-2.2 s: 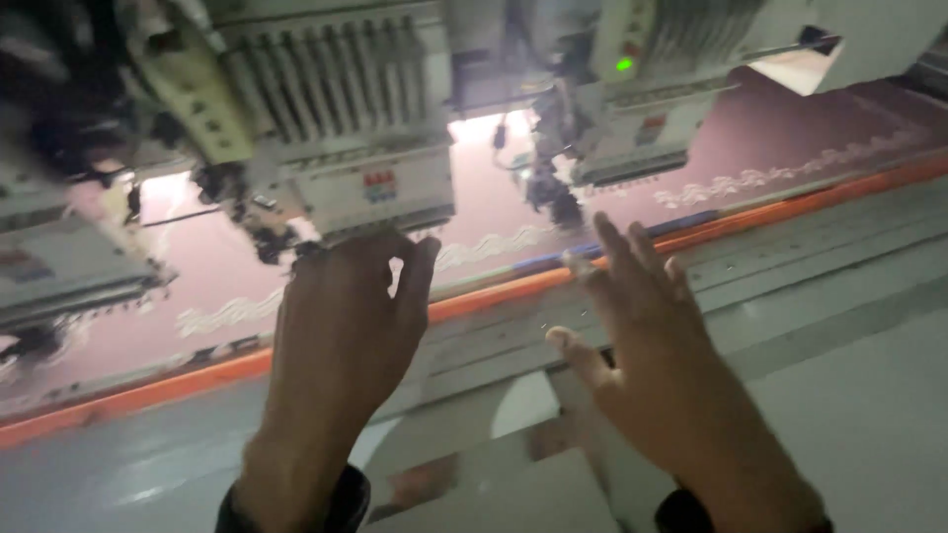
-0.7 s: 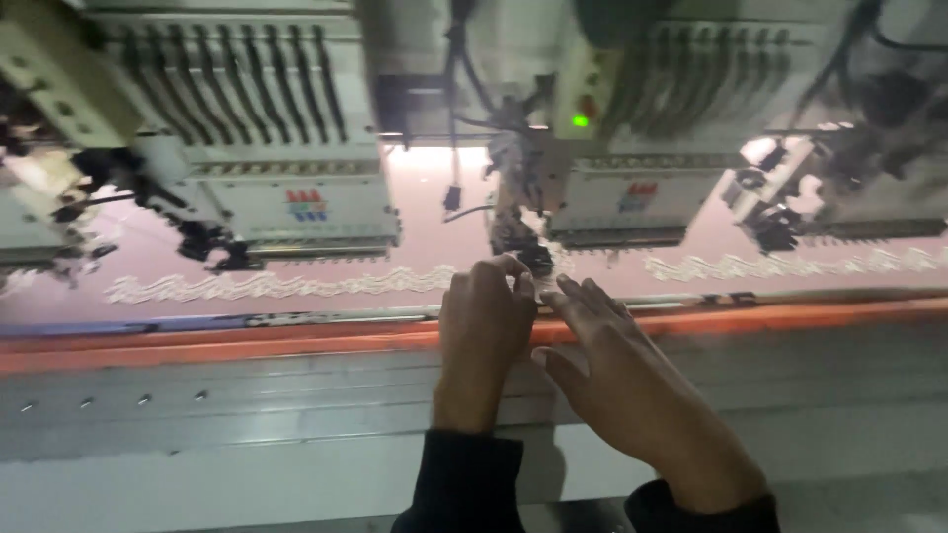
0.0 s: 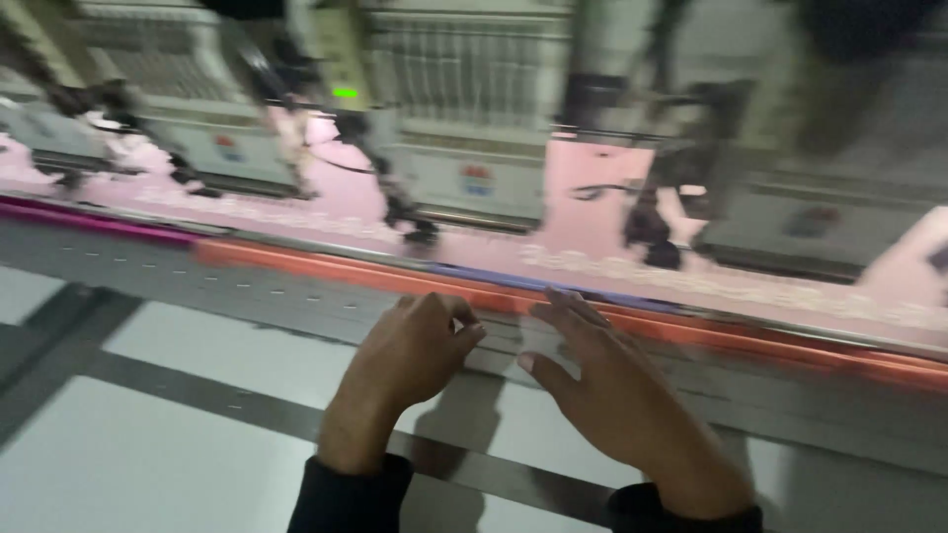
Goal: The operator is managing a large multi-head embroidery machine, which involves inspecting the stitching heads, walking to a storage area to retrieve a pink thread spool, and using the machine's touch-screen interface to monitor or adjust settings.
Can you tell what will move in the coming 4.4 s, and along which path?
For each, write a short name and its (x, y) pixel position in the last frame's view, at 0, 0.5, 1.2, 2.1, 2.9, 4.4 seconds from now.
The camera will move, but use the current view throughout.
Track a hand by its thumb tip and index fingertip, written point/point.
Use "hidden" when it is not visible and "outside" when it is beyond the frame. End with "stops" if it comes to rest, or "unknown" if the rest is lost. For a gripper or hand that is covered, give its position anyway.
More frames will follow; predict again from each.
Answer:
left hand: (477, 325)/(470, 331) (432, 260)/(446, 247) (446, 242)/(460, 248) (423, 250)/(424, 241) (459, 223)/(474, 218) unknown
right hand: (520, 359)/(522, 310) (429, 316)/(457, 275) (409, 314)/(435, 286) (413, 315)/(448, 289) (402, 317)/(430, 292) unknown

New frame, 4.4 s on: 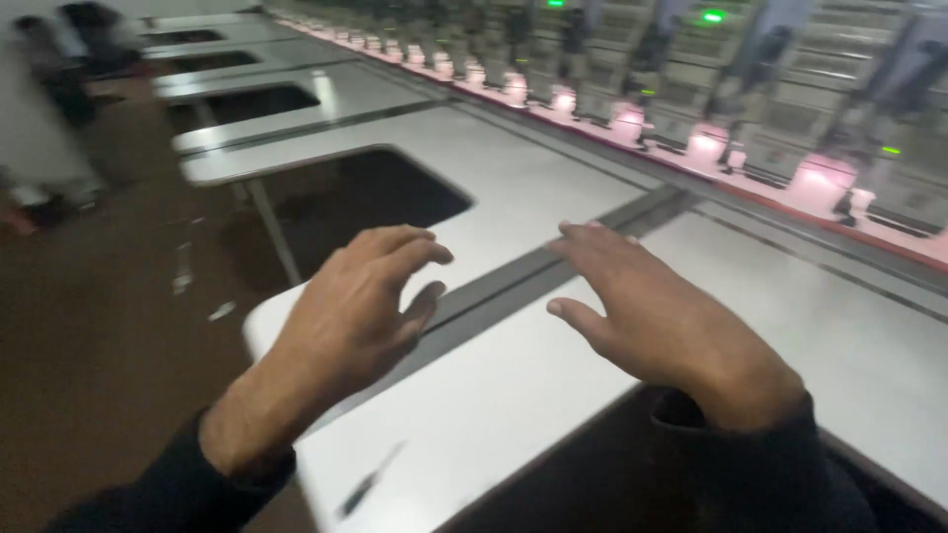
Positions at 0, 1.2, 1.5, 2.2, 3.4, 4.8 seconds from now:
left hand: (448, 295)/(454, 261) outside outside outside outside (5, 16)/(4, 12)
right hand: (559, 305)/(550, 241) outside outside outside (27, 87)/(23, 67) (66, 48)/(59, 36)

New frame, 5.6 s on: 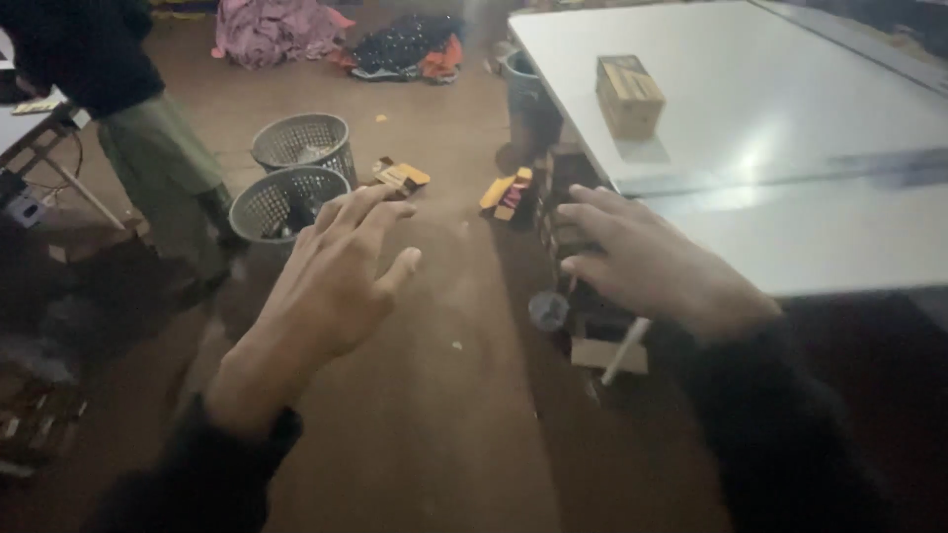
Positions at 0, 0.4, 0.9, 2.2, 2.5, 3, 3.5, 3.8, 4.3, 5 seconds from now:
pink thread spool: hidden hidden hidden hidden (500, 172) (486, 88) (503, 37) (570, 38) (724, 299) outside
left hand: (418, 246)/(417, 203) (404, 91)/(405, 69) (444, 40)/(442, 25) (490, 165)/(492, 157) (488, 161)/(492, 146) (480, 88)/(490, 74) (483, 29)/(489, 41) (559, 22)/(564, 36) (713, 271)/(716, 274) outside
right hand: (568, 258)/(560, 203) (490, 115)/(488, 83) (490, 67)/(491, 54) (523, 204)/(522, 205) (505, 170)/(507, 171) (496, 95)/(503, 92) (498, 49)/(521, 44) (557, 49)/(579, 62) (716, 310)/(732, 341) outside

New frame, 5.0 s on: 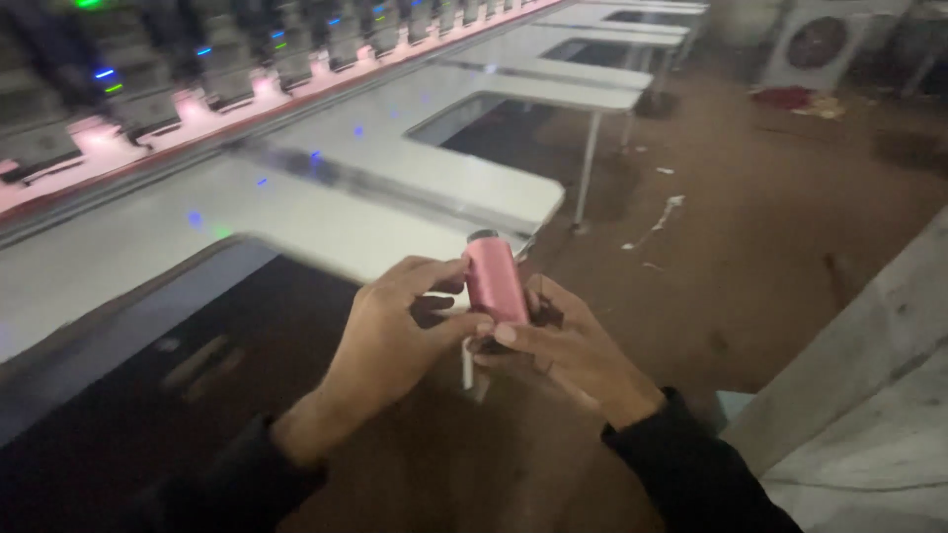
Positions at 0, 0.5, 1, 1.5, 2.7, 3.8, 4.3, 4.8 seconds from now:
pink thread spool: (496, 286) (573, 249) (604, 251) (575, 238) (563, 110) (521, 37) (487, 39) (436, 38)
left hand: (488, 314)/(471, 259) (544, 258)/(539, 252) (573, 248)/(571, 227) (548, 237)/(551, 232) (552, 121)/(537, 118) (460, 33)/(451, 39) (483, 28)/(477, 58) (437, 29)/(412, 46)
right hand: (495, 323)/(517, 307) (547, 296)/(584, 282) (601, 288)/(619, 252) (554, 288)/(582, 178) (564, 133)/(555, 88) (516, 27)/(502, 37) (480, 29)/(478, 49) (463, 70)/(461, 80)

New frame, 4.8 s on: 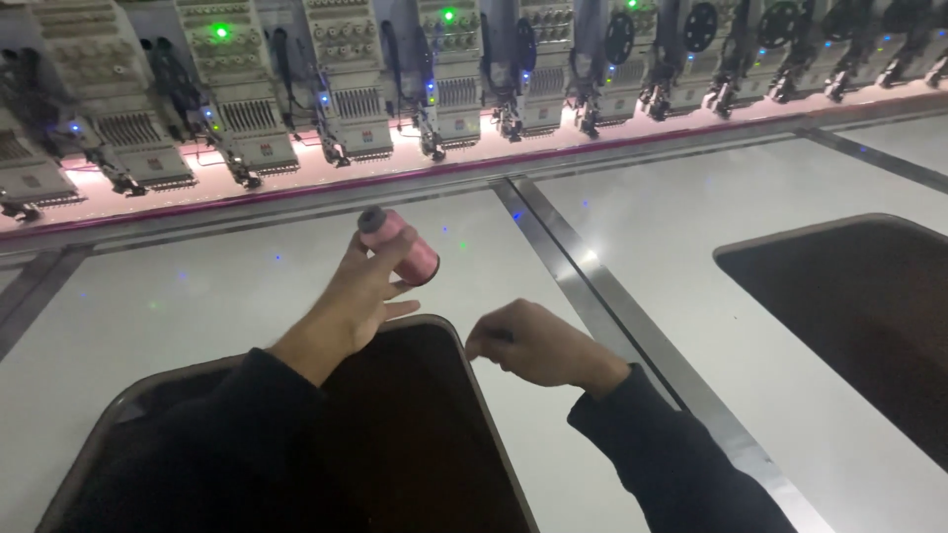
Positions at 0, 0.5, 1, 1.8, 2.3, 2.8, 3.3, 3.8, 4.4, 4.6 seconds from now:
pink thread spool: (400, 247) (467, 317) (482, 320) (480, 330) stops
left hand: (418, 225)/(390, 227) (488, 323)/(479, 302) (483, 330)/(484, 305) (342, 280)/(329, 247) (386, 349)/(364, 295) (362, 468)/(335, 355) outside/(519, 477) outside outside outside
right hand: (473, 339)/(469, 352) (472, 314)/(479, 314) (489, 326)/(495, 326) (431, 288)/(434, 251) (514, 332)/(513, 290) (530, 453)/(524, 385) outside outside outside outside

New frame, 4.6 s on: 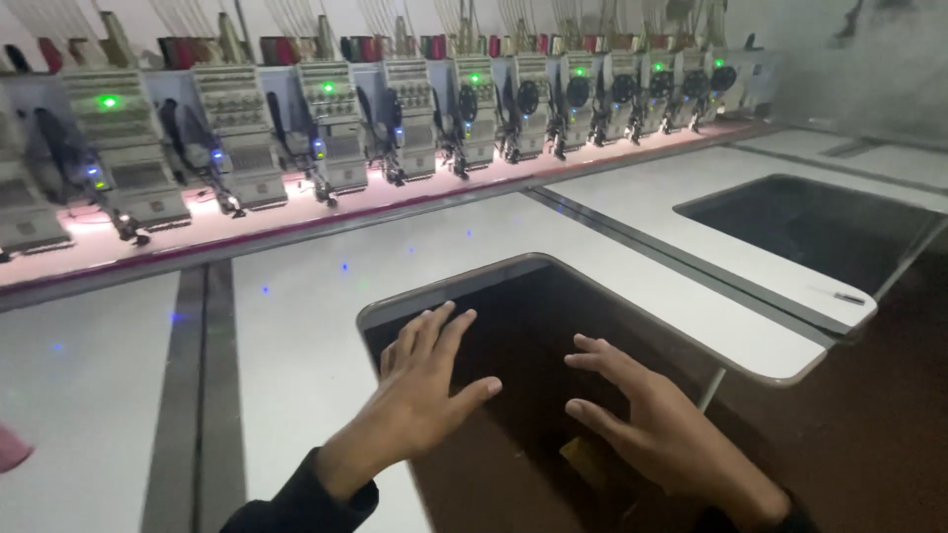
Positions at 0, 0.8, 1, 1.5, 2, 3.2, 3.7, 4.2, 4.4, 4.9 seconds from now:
left hand: (494, 377)/(471, 309) (753, 287)/(723, 242) (792, 267)/(763, 226) (833, 211)/(806, 181) (840, 189)/(815, 165) (762, 133)/(748, 120) (703, 121)/(697, 128) (665, 147)/(659, 153) (660, 147)/(649, 153) (658, 154)/(657, 152)
right hand: (568, 408)/(558, 360) (819, 282)/(801, 260) (858, 272)/(840, 253) (872, 217)/(854, 205) (869, 191)/(852, 182) (773, 137)/(763, 134) (721, 131)/(712, 133) (684, 142)/(679, 146) (670, 145)/(668, 149) (646, 145)/(641, 146)

